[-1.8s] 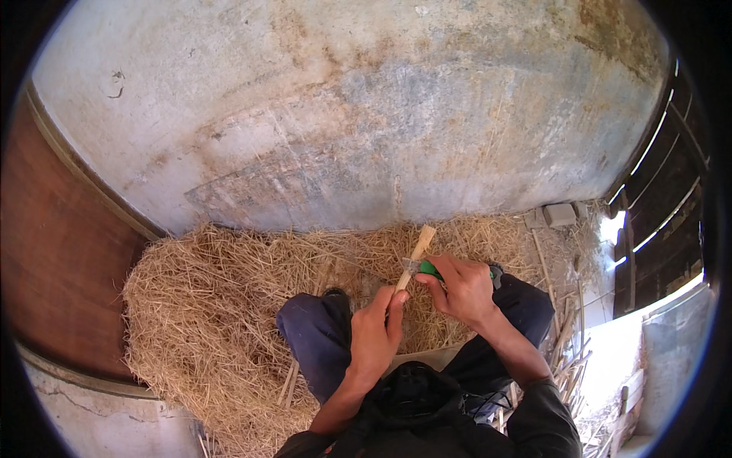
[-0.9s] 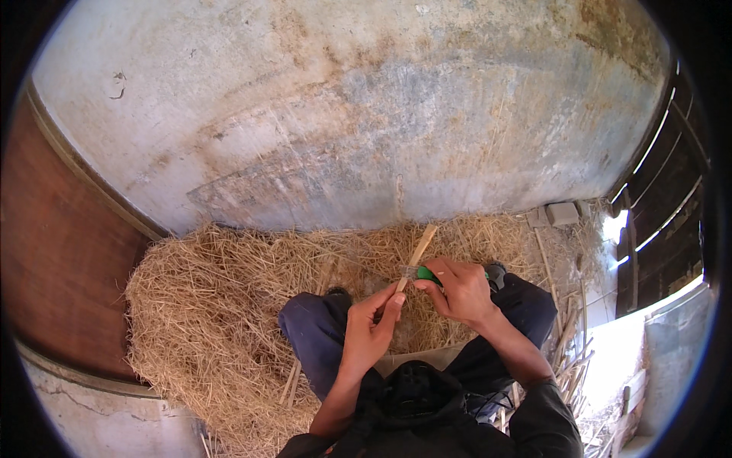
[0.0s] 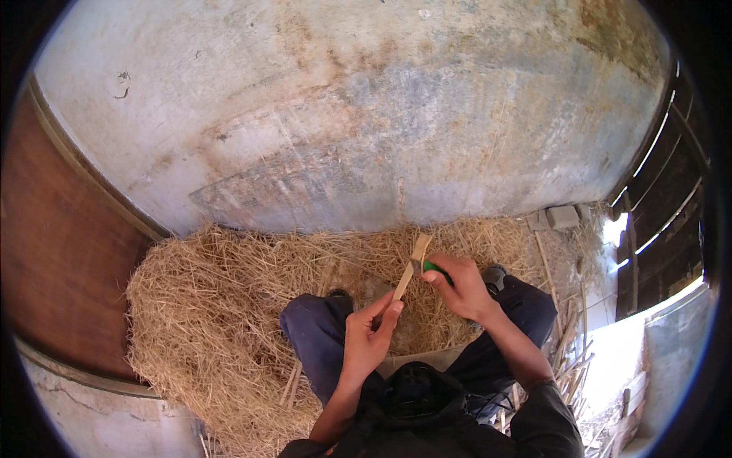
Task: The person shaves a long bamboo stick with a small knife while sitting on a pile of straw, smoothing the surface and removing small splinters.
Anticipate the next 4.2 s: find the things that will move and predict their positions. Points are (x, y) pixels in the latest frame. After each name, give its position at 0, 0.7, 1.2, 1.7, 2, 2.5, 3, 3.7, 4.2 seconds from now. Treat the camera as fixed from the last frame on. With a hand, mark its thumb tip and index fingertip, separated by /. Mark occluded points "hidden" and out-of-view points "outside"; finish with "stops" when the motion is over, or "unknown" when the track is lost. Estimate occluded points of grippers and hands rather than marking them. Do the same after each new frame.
long flat bamboo stick: (401, 287) (402, 292) (403, 292) (400, 291) (376, 291) (407, 288) (409, 283) (406, 278) (415, 296)
green utility knife: (432, 268) (439, 265) (439, 265) (434, 264) (462, 276) (460, 260) (454, 270) (472, 259) (467, 271)
left hand: (398, 305)/(399, 289) (401, 310)/(396, 293) (400, 314)/(406, 298) (398, 313)/(398, 295) (382, 306)/(382, 296) (408, 308)/(398, 289) (424, 284)/(421, 276) (412, 283)/(416, 291) (430, 296)/(427, 293)
right hand: (423, 278)/(427, 272) (427, 273)/(438, 259) (426, 272)/(436, 258) (422, 273)/(429, 257) (442, 288)/(430, 277) (430, 262)/(426, 262) (427, 279)/(425, 252) (440, 262)/(435, 256) (432, 279)/(432, 267)

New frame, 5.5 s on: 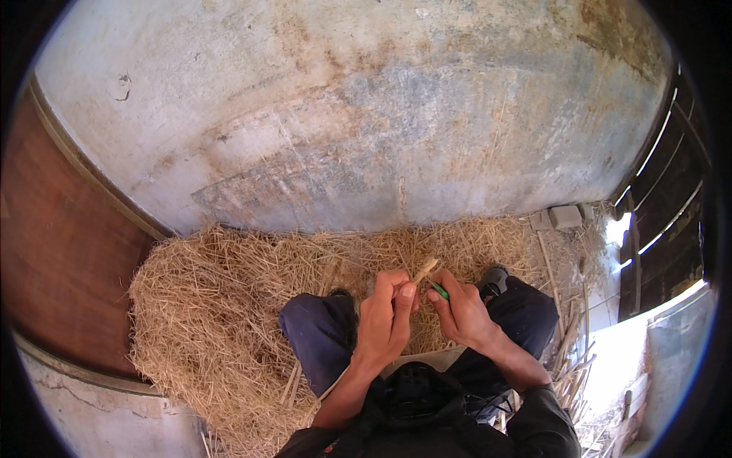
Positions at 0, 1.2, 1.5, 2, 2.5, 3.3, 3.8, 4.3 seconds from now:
long flat bamboo stick: (419, 277) (411, 263) (400, 265) (419, 288) (403, 285) stops
green utility knife: (439, 290) (461, 280) (477, 265) (468, 269) (444, 279) (432, 280) (434, 281) (460, 259)
left hand: (407, 286)/(408, 283) (418, 279)/(411, 282) (421, 284)/(403, 275) (422, 294)/(407, 275) (400, 300)/(406, 301) (402, 307)/(408, 308) (396, 308)/(403, 311) (401, 306)/(401, 308)
right hand: (427, 294)/(433, 288) (441, 281)/(449, 282) (451, 264)/(455, 258) (438, 271)/(444, 265) (431, 289)/(437, 271) (427, 285)/(436, 269) (433, 274)/(419, 289) (464, 262)/(443, 266)

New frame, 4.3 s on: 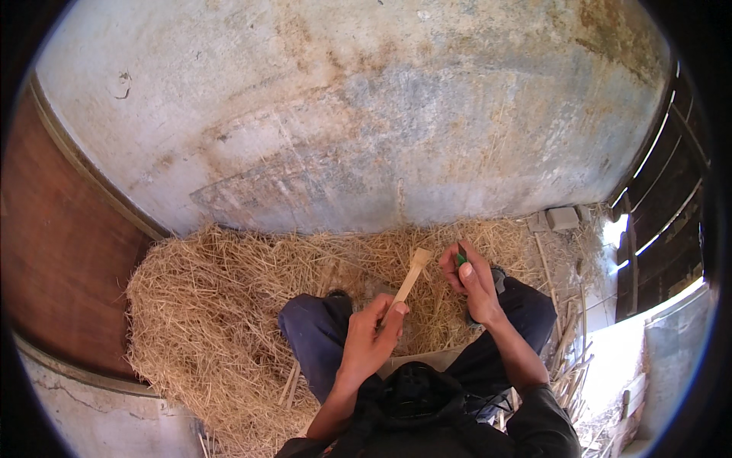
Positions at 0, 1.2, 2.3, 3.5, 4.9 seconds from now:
long flat bamboo stick: (404, 290) (414, 264) (412, 266) (412, 280) (387, 316)
green utility knife: (462, 259) (436, 281) (431, 283) (440, 271) (440, 281)
left hand: (403, 305)/(403, 308) (406, 274)/(404, 269) (407, 276)/(405, 271) (409, 283)/(399, 262) (409, 298)/(402, 289)
right hand: (466, 262)/(445, 265) (435, 284)/(430, 278) (426, 288)/(430, 278) (436, 277)/(435, 270) (433, 290)/(436, 278)

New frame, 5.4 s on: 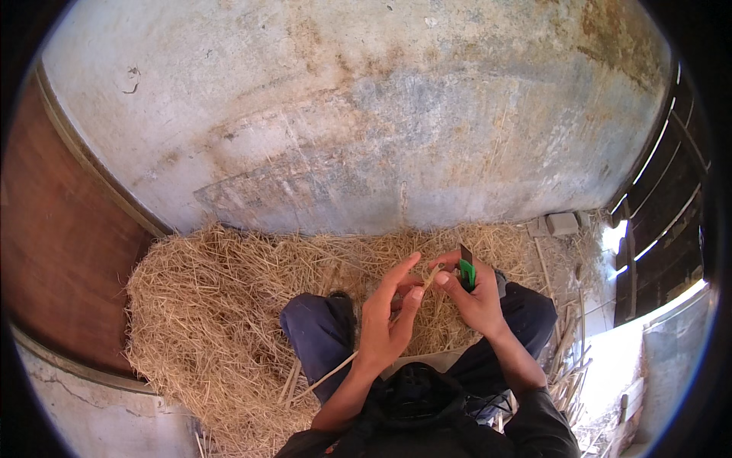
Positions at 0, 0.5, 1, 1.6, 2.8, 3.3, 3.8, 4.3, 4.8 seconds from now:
long flat bamboo stick: (391, 322) (431, 286) (361, 352) (366, 349) (394, 321) (384, 293) (403, 263) stops
green utility knife: (467, 274) (470, 272) (468, 277) (445, 299) (488, 254) (500, 222) (423, 279) (423, 281) (418, 281)
left hand: (419, 290)/(416, 264) (421, 288)/(421, 277) (416, 284)/(412, 282) (422, 290)/(418, 288) (405, 342)/(386, 289) (370, 328)/(386, 329) (394, 306)/(404, 302) (397, 301)/(405, 295) (389, 302)/(397, 303)
right hand: (436, 277)/(433, 263) (439, 275)/(435, 267) (451, 283)/(455, 267) (440, 306)/(445, 293) (459, 245)/(453, 240) (485, 212)/(491, 191) (417, 292)/(424, 273) (415, 293)/(424, 273) (411, 289)/(419, 273)

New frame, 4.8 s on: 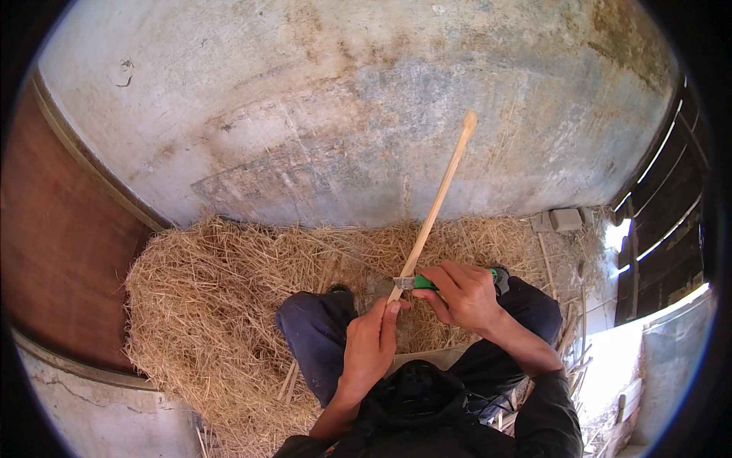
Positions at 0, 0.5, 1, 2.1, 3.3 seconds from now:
long flat bamboo stick: (412, 262) (411, 292) (406, 266) (411, 294) (406, 290)
green utility knife: (424, 282) (484, 213) (415, 289) (472, 220) (446, 253)
left hand: (395, 304)/(402, 304) (394, 327)/(405, 320) (392, 310)/(391, 290) (396, 332)/(393, 315) (395, 330)/(392, 316)
right hand: (417, 291)/(426, 274) (476, 219)/(479, 212) (410, 300)/(416, 282) (462, 224)/(470, 216) (438, 263)/(445, 250)

